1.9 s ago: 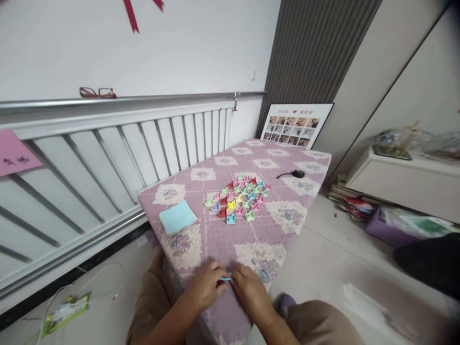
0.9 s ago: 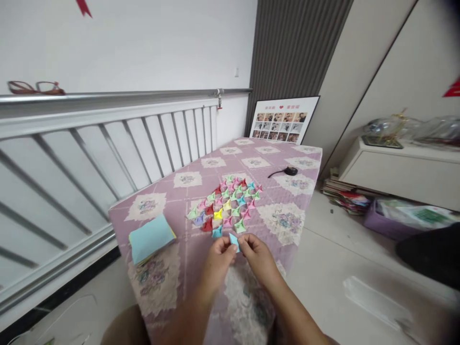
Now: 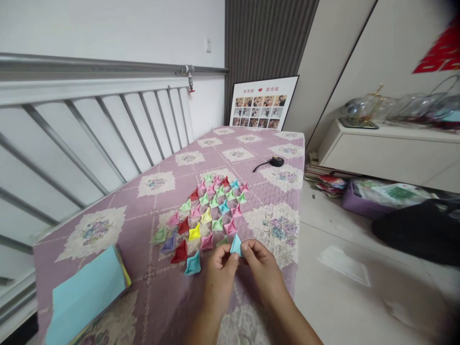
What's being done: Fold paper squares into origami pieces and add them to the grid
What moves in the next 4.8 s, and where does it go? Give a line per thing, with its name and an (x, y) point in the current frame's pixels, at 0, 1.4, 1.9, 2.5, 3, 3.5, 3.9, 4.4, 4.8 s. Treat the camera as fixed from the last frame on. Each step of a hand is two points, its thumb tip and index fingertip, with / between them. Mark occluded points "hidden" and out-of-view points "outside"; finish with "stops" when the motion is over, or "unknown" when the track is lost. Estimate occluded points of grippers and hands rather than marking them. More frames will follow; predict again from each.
light blue origami piece: (236, 245) (240, 249) (243, 250) (243, 251) (240, 252) (242, 258) stops
left hand: (238, 252)/(239, 252) (235, 253)/(237, 254) (240, 256)/(240, 253) (239, 255)/(238, 252) (238, 255)/(240, 256) (241, 258)/(241, 253) (242, 258)/(241, 251) (246, 264)/(244, 248) (239, 260)/(240, 249)
right hand: (241, 243)/(241, 253) (242, 249)/(242, 248) (251, 249)/(251, 251) (251, 249)/(252, 254) (249, 252)/(248, 252) (252, 257)/(251, 259) (251, 260)/(251, 259) (253, 259)/(253, 259) (252, 262)/(250, 262)

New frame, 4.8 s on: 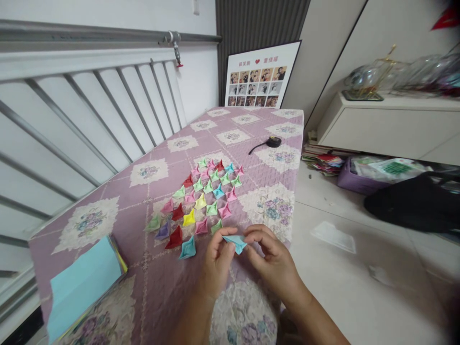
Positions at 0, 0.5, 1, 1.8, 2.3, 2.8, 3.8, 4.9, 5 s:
light blue origami piece: (236, 243) (234, 242) (241, 241) (247, 251) (249, 253) (247, 252) (259, 264) (253, 253) (253, 251)
left hand: (233, 242)/(234, 231) (234, 244)/(233, 231) (234, 243)/(232, 228) (242, 248)/(245, 245) (244, 251)/(244, 244) (243, 248)/(240, 232) (256, 265)/(255, 255) (249, 254)/(245, 248) (251, 256)/(247, 243)
right hand: (245, 244)/(244, 244) (244, 246)/(242, 245) (247, 240)/(247, 240) (250, 243)/(252, 252) (250, 242)/(254, 246) (253, 252)/(247, 252) (261, 267)/(262, 275) (255, 253)/(263, 258) (255, 251)/(264, 255)

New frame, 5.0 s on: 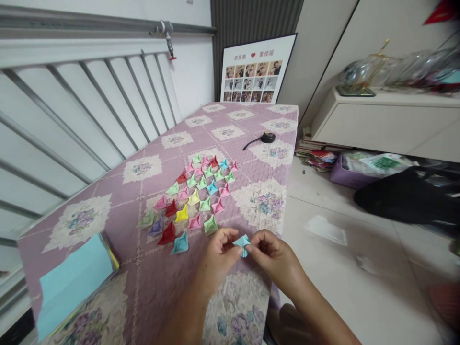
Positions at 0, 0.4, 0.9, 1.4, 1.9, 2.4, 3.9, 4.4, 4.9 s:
light blue origami piece: (243, 244) (241, 242) (241, 242) (239, 241) (240, 243) (239, 243) (239, 243) (207, 284) (193, 311)
left hand: (241, 249)/(238, 237) (241, 249)/(240, 251) (242, 250)/(240, 255) (240, 247)/(235, 253) (241, 248)/(236, 254) (238, 245)/(237, 253) (238, 251)/(236, 261) (212, 292)/(213, 300) (183, 313)/(189, 310)
right hand: (245, 244)/(254, 248) (244, 244)/(244, 241) (244, 238)/(249, 234) (245, 238)/(248, 243) (245, 237)/(250, 245) (242, 233)/(246, 229) (242, 233)/(247, 247) (210, 293)/(211, 285) (199, 310)/(194, 304)

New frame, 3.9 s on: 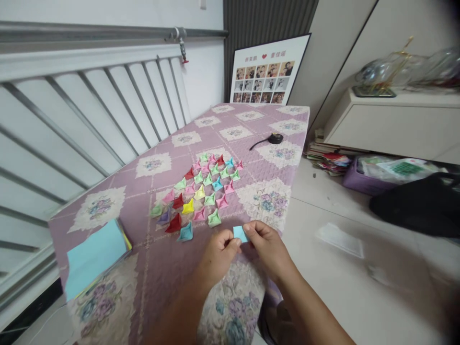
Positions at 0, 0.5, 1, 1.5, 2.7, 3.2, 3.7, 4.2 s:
light blue origami piece: (240, 234) (209, 268) (195, 290) stops
left hand: (238, 240)/(236, 250) (213, 276)/(213, 284) (187, 292)/(192, 290) (188, 287)/(191, 287) (191, 285)/(193, 283) (192, 285)/(194, 286) (190, 289)/(192, 296) (189, 296)/(191, 295)
right hand: (243, 224)/(247, 238) (211, 273)/(212, 268) (200, 290)/(197, 284) (201, 282)/(196, 281) (203, 281)/(197, 283) (204, 282)/(199, 287) (200, 285)/(205, 293) (203, 289)/(207, 298)

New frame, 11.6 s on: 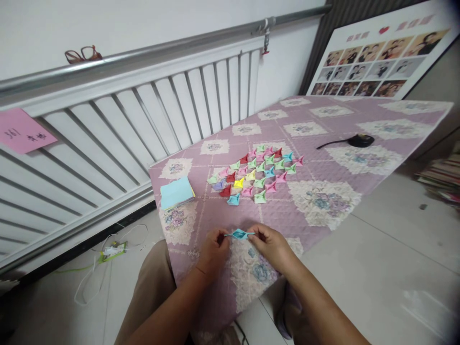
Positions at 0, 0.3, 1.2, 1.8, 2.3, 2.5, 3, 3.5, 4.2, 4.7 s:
light blue origami piece: (239, 234) (240, 234) (242, 236) (242, 236) (247, 235) (247, 236) (249, 225) (250, 209) stops
left hand: (226, 238)/(228, 237) (227, 238)/(229, 238) (233, 244)/(236, 233) (233, 243)/(236, 234) (236, 243)/(238, 236) (238, 242)/(239, 238) (239, 229)/(241, 228) (243, 212)/(244, 212) (218, 287)/(224, 253) (218, 291)/(226, 260)
right hand: (249, 234)/(248, 237) (251, 234)/(249, 237) (251, 237)/(248, 237) (253, 237)/(245, 235) (269, 223)/(264, 224) (271, 223)/(268, 224) (277, 221)/(273, 224) (275, 222)/(272, 224) (273, 222)/(273, 212) (269, 220)/(272, 212)

